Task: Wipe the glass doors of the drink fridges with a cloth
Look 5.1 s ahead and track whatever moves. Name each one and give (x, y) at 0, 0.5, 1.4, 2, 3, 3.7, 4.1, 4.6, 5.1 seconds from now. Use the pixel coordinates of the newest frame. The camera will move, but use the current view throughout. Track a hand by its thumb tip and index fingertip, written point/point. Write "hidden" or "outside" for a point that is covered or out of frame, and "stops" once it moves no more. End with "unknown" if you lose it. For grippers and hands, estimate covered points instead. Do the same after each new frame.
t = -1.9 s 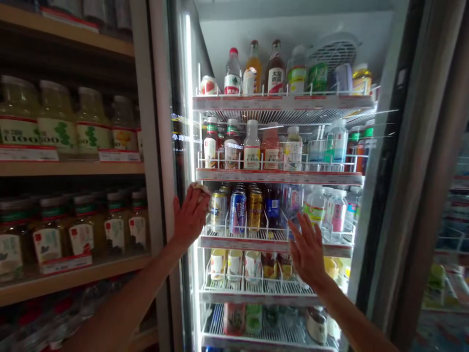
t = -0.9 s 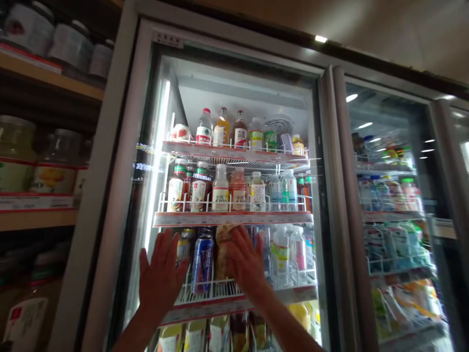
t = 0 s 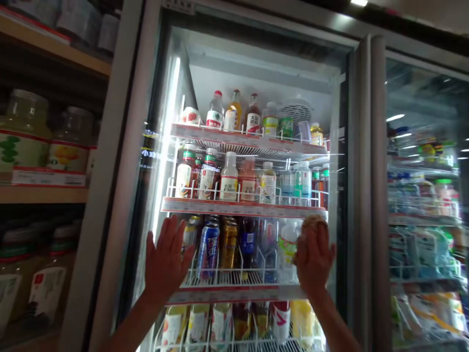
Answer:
crumpled beige cloth: (311, 229) (317, 225) (339, 214) (305, 208) (263, 192) (183, 159) (132, 215) (204, 192) (223, 225)
left hand: (191, 244)/(183, 224) (220, 238)/(216, 218) (221, 239)/(219, 218) (221, 239)/(217, 219) (206, 237)/(203, 216) (167, 234)/(161, 211) (120, 240)/(104, 215) (153, 245)/(142, 223) (179, 250)/(175, 228)
right hand: (293, 243)/(299, 225) (303, 240)/(316, 224) (313, 232)/(321, 215) (300, 227)/(301, 210) (265, 206)/(260, 189) (194, 171)/(175, 149) (149, 220)/(123, 213) (201, 227)/(187, 211) (231, 241)/(217, 223)

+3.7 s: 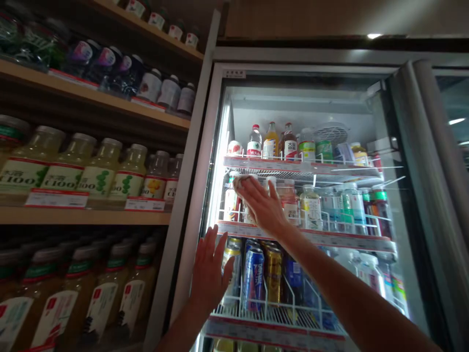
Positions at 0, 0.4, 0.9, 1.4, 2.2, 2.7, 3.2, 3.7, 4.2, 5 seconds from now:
crumpled beige cloth: (243, 186) (204, 236) (261, 216) (282, 251) (327, 284) (425, 251) (356, 224) (365, 187) (284, 189) (200, 305)
left hand: (230, 256)/(228, 234) (197, 258)/(191, 235) (220, 266)/(216, 244) (241, 273)/(240, 251) (303, 296)/(302, 270) (313, 278)/(312, 253) (299, 237)/(297, 213) (277, 225)/(271, 202) (253, 223)/(247, 200) (191, 281)/(188, 256)
right hand: (251, 196)/(237, 179) (216, 241)/(198, 233) (260, 251)/(248, 234) (291, 269)/(278, 249) (345, 299)/(326, 279) (399, 278)/(409, 258) (360, 241)/(355, 221) (350, 208)/(352, 188) (292, 203)/(283, 186) (214, 319)/(192, 309)

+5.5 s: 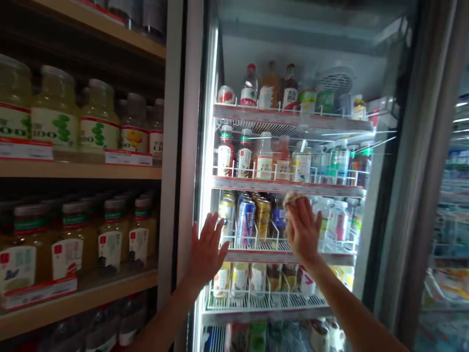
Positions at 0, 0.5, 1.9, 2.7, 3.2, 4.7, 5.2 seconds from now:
crumpled beige cloth: (292, 201) (333, 213) (332, 209) (355, 203) (331, 193) (281, 171) (259, 172)
left hand: (225, 240)/(224, 221) (258, 237)/(258, 219) (259, 239)/(257, 220) (261, 237)/(261, 220) (264, 217)/(266, 198) (298, 198)/(309, 182) unknown
right hand: (286, 226)/(286, 209) (323, 233)/(330, 215) (317, 228)/(323, 211) (342, 220)/(344, 204) (338, 204)/(334, 188) (331, 206)/(338, 187) (353, 204)/(336, 182)

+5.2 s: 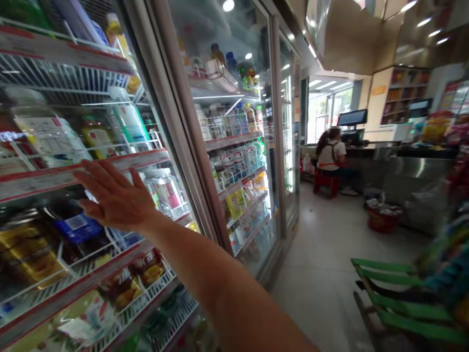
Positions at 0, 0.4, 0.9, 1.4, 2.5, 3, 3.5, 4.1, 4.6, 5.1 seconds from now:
crumpled beige cloth: hidden hidden hidden hidden hidden outside (38, 150) outside hidden outside
right hand: (79, 200)/(76, 169) (65, 192)/(55, 160) (80, 183)/(57, 152) (112, 156)/(103, 127) (113, 154)/(109, 122) (164, 144)/(170, 128) (146, 156)/(142, 131) (128, 175)/(114, 151) (131, 182)/(124, 158) (133, 187)/(123, 163)

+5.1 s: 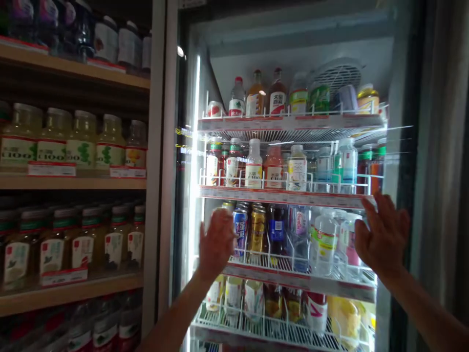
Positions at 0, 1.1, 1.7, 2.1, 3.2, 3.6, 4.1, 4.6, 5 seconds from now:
crumpled beige cloth: (224, 215) hidden (270, 290) (206, 297) (288, 328) (256, 341) (324, 325) (332, 321) (339, 318)
left hand: (230, 236)/(235, 219) outside/(372, 349) (284, 308)/(283, 288) (220, 303)/(215, 285) (296, 351)/(306, 338) (264, 350)/(254, 325) (239, 335)/(230, 310) (233, 343)/(221, 319) outside/(221, 334)

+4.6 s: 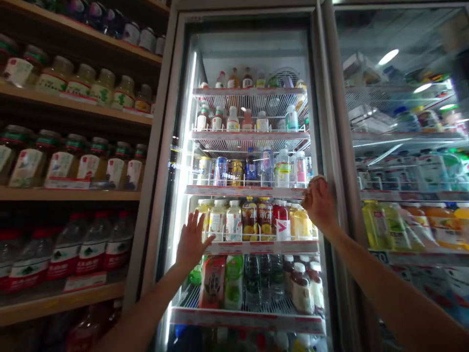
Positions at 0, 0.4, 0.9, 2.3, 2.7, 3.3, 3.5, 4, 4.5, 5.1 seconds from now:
crumpled beige cloth: (280, 191) (283, 186) (210, 226) (264, 215) (301, 205) (269, 251) (277, 206) (221, 243) (170, 273) (211, 257)
left hand: (213, 235)/(205, 215) (211, 248)/(204, 226) (177, 258)/(181, 237) (214, 259)/(207, 236) (231, 256)/(222, 231) (229, 257)/(223, 234) (227, 261)/(223, 238) (190, 267)/(186, 245) (147, 282)/(152, 253) (187, 284)/(191, 256)

